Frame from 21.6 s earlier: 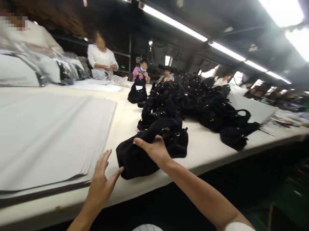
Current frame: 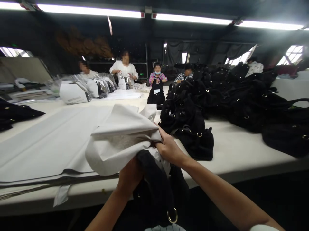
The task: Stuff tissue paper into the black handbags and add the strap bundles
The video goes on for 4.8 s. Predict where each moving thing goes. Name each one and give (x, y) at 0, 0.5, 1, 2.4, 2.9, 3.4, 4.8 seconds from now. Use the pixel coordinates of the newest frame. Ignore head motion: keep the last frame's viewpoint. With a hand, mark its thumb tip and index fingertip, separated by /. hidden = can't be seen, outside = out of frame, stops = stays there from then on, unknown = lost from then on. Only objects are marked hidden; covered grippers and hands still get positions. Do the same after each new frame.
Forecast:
black handbag with gold rings: (159, 191) (161, 186) (163, 180) (163, 178) (161, 175) (154, 168) (152, 198)
white tissue paper sheet: (125, 140) (150, 138) (164, 142) hidden (160, 155) hidden hidden
right hand: (157, 144)/(152, 122) (161, 168)/(158, 171) (161, 169)/(162, 172) (155, 169)/(155, 172) (153, 167)/(149, 169) unknown

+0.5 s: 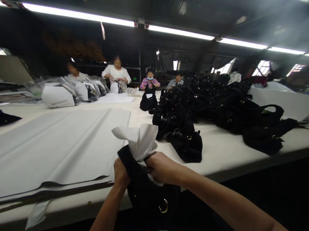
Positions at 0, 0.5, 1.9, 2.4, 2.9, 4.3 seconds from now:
black handbag with gold rings: (152, 191) (154, 185) (153, 183) (152, 180) (145, 173) (143, 205)
white tissue paper sheet: (141, 142) (155, 146) hidden (151, 159) hidden hidden
right hand: (152, 173)/(149, 176) (152, 174)/(153, 176) (146, 174)/(146, 177) (144, 172)/(140, 174) unknown

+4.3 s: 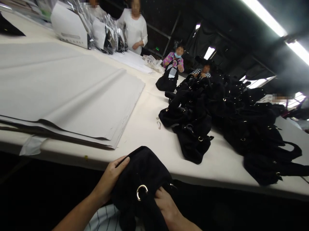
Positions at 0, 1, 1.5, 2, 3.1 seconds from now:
black handbag with gold rings: (141, 185) (145, 207) (141, 208) (174, 198) (155, 144)
white tissue paper sheet: hidden (154, 200) (148, 203) (171, 181) (161, 133)
left hand: (130, 157)/(134, 155) (119, 183)/(115, 179) (119, 187)/(116, 186) (128, 149)/(123, 132) (155, 126)/(153, 124)
right hand: (141, 212)/(135, 211) (167, 185)/(167, 175) (159, 185)/(160, 168) (179, 150)/(171, 142) (164, 140)/(162, 127)

